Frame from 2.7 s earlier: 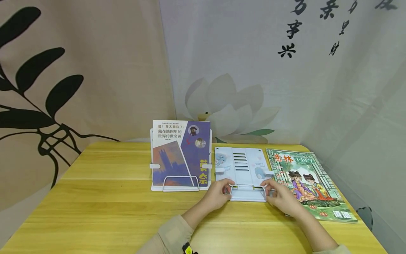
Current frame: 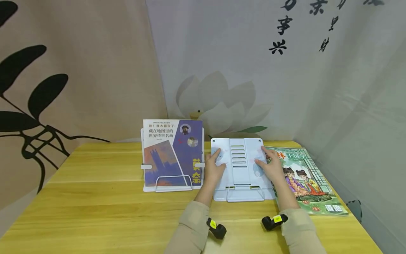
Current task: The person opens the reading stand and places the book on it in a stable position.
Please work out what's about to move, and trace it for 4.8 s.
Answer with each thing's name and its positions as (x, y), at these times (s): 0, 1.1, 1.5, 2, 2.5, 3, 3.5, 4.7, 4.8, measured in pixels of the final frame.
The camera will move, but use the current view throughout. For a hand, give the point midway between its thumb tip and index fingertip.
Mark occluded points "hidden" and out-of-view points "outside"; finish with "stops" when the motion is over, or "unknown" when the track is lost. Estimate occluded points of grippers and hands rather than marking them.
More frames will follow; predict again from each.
light blue folding reading stand: (239, 168) (244, 165) (243, 165) (244, 166) (246, 169) (251, 171) (254, 173) (260, 170) (260, 170)
left hand: (218, 156) (218, 147) (216, 145) (218, 151) (226, 163) (238, 171) (252, 177) (230, 185) (230, 186)
right hand: (255, 152) (265, 144) (265, 143) (263, 140) (259, 139) (256, 137) stops

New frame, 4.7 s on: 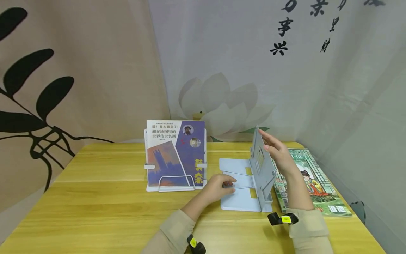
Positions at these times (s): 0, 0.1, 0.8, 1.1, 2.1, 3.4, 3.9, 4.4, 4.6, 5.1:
light blue folding reading stand: (262, 170) (262, 170) (262, 169) (259, 169) (249, 175) (248, 171) (246, 172) stops
left hand: (232, 186) (232, 186) (230, 188) (230, 187) (229, 186) (242, 184) (244, 183) (229, 173) (226, 168) (220, 160)
right hand: (257, 138) (257, 138) (256, 137) (253, 139) (231, 143) (230, 132) (230, 135) (242, 138) (247, 139) (253, 141)

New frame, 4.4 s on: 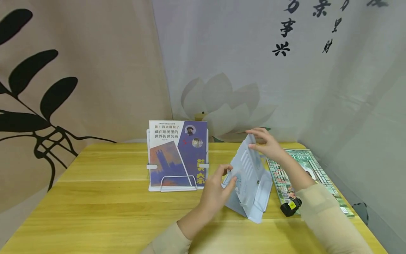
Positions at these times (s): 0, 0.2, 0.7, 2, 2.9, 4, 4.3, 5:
light blue folding reading stand: (249, 176) (250, 176) (249, 175) (241, 161) stops
green illustrated magazine: (309, 171) (309, 171) (309, 171) (309, 171) (309, 171) (309, 171) (309, 171) (309, 187)
left hand: (231, 173) (228, 168) (223, 160) (217, 139) (219, 150) (267, 185) (273, 190) (279, 192)
right hand: (244, 138) (249, 140) (255, 142) (255, 137) (258, 145) (309, 169) (320, 174) (323, 181)

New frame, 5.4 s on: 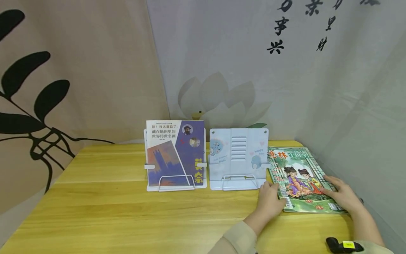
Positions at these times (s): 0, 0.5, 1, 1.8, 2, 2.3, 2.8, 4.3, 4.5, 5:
green illustrated magazine: (301, 178) (301, 179) (304, 177) (310, 174) (307, 173) (303, 169) (288, 164) (248, 119) (245, 118) (243, 125)
left hand: (278, 191) (280, 191) (278, 189) (278, 186) (275, 180) (266, 171) (252, 161) (213, 117) (212, 116) (210, 121)
right hand: (317, 181) (317, 181) (317, 181) (331, 170) (333, 167) (331, 164) (315, 161) (273, 116) (270, 115) (266, 119)

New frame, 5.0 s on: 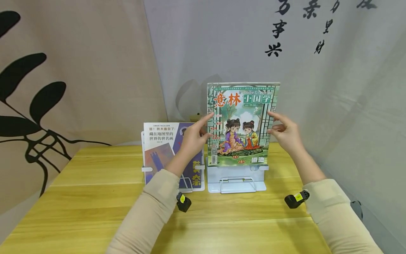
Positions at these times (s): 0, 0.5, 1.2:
green illustrated magazine: (241, 127) (240, 136) (238, 146)
left hand: (208, 123) (209, 132) (208, 141)
right hand: (264, 122) (261, 130) (260, 140)

